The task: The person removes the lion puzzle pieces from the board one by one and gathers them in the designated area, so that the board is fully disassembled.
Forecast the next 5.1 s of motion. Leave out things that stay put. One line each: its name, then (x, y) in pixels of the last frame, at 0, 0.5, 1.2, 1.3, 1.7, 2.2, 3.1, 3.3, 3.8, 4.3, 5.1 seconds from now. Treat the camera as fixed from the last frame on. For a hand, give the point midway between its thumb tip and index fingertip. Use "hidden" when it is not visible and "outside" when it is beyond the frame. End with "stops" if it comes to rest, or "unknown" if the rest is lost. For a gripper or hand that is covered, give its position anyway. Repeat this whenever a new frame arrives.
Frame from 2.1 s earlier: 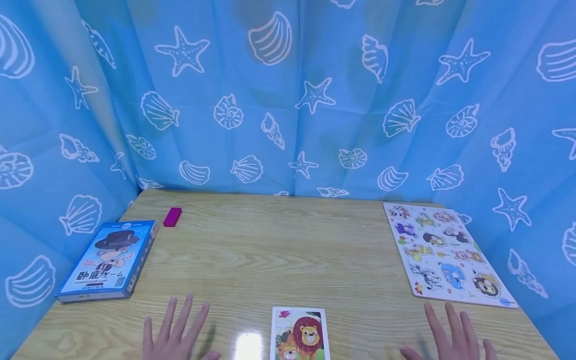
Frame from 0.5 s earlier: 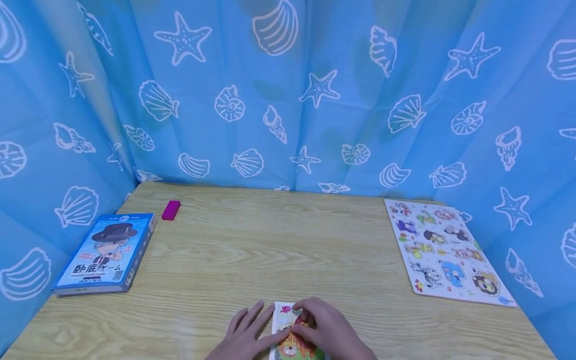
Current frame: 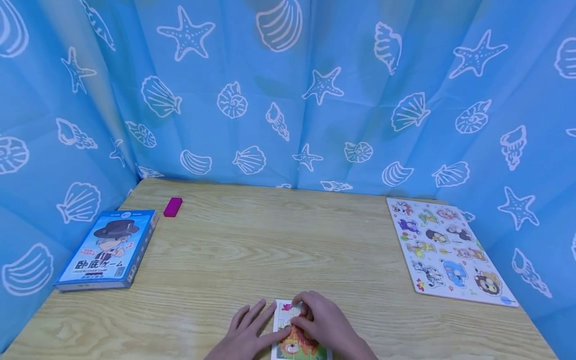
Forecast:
white puzzle piece with pink bird: (286, 309) (286, 309) (286, 309) (286, 309) (286, 309) (286, 309) (286, 309) (286, 309) (288, 308) (288, 309) (325, 295)
right hand: (296, 307) (297, 308) (294, 308) (294, 308) (292, 306) (293, 307) (292, 307) (293, 306) (293, 305) (294, 299) (330, 283)

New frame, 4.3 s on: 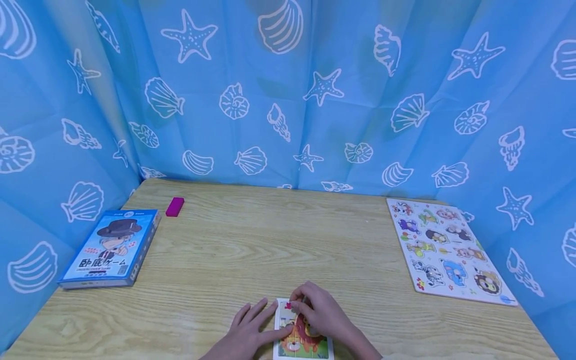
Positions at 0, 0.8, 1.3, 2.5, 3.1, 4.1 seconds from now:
lion puzzle board with white frame: (302, 329) (302, 329) (293, 317) (295, 315) (295, 315) hidden
white puzzle piece with pink bird: (289, 307) (326, 294) (350, 297) stops
left hand: (293, 341) (294, 335) (286, 325) stops
right hand: (295, 298) (331, 281) (352, 287) (350, 284) (319, 278) (290, 291)

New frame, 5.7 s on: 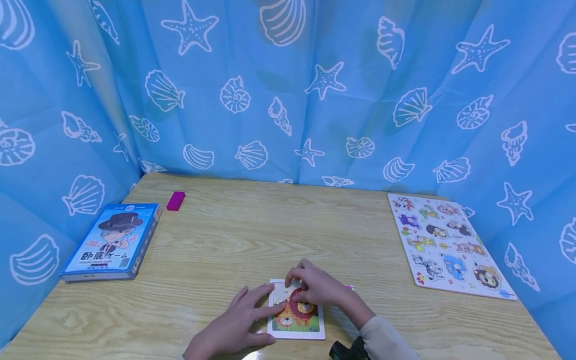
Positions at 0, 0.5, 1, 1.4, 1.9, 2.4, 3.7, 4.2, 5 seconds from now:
white puzzle piece with red mane patch: (295, 287) (296, 287) (296, 285) (296, 286) (326, 284) (367, 291) stops
right hand: (294, 288) (294, 288) (294, 279) (296, 278) (329, 273) (365, 278) (358, 285) (355, 286) (360, 274)

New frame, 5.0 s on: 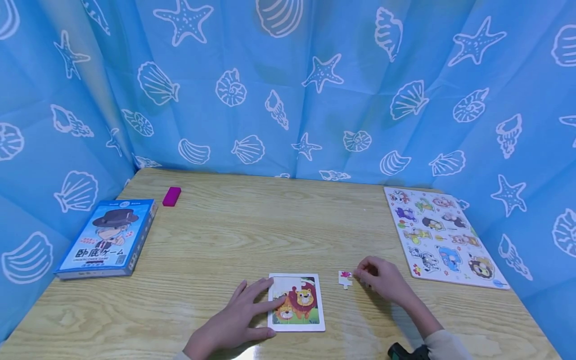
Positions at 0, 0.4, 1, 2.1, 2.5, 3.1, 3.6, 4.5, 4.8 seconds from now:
puzzle piece with dark leaf and mane: (308, 283) (308, 283) (308, 283) (308, 283) (309, 283) (310, 281) (349, 279) (394, 282) (392, 283)
right hand: (358, 268) (360, 255) (320, 276) (309, 284) (310, 283) (313, 273) (352, 266) (392, 269) (391, 270)

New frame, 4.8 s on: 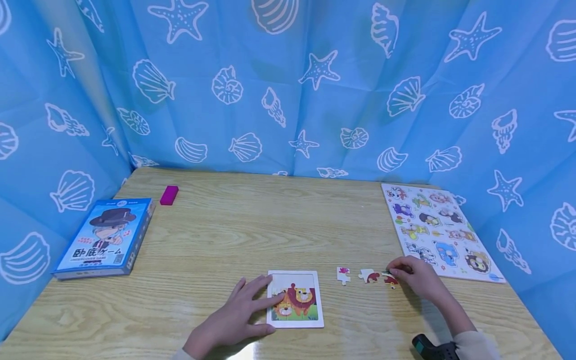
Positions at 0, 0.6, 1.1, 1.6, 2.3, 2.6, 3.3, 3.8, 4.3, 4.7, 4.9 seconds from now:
green and orange lion cub puzzle piece: (280, 296) (280, 296) (280, 296) (280, 296) (280, 296) (280, 296) (279, 295) (280, 294) (305, 290) (338, 293) (345, 296)
right hand: (389, 266) (380, 259) (335, 260) (294, 279) (288, 282) (288, 282) (287, 284) (289, 282) (312, 276) (341, 280) (347, 284)

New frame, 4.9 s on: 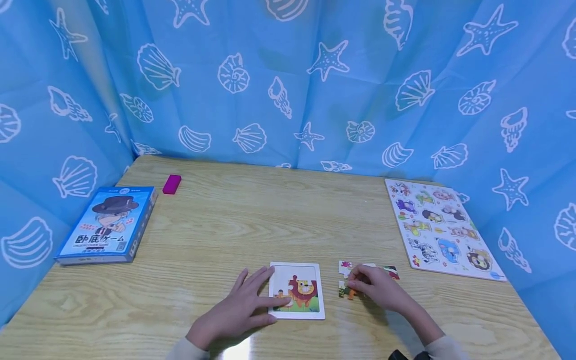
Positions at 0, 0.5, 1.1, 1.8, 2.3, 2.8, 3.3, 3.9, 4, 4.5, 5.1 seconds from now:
right hand: (349, 278) (351, 277) (351, 279) (350, 280) (350, 280) (343, 272) (309, 275) (302, 273) (302, 273) (302, 276) (308, 271)

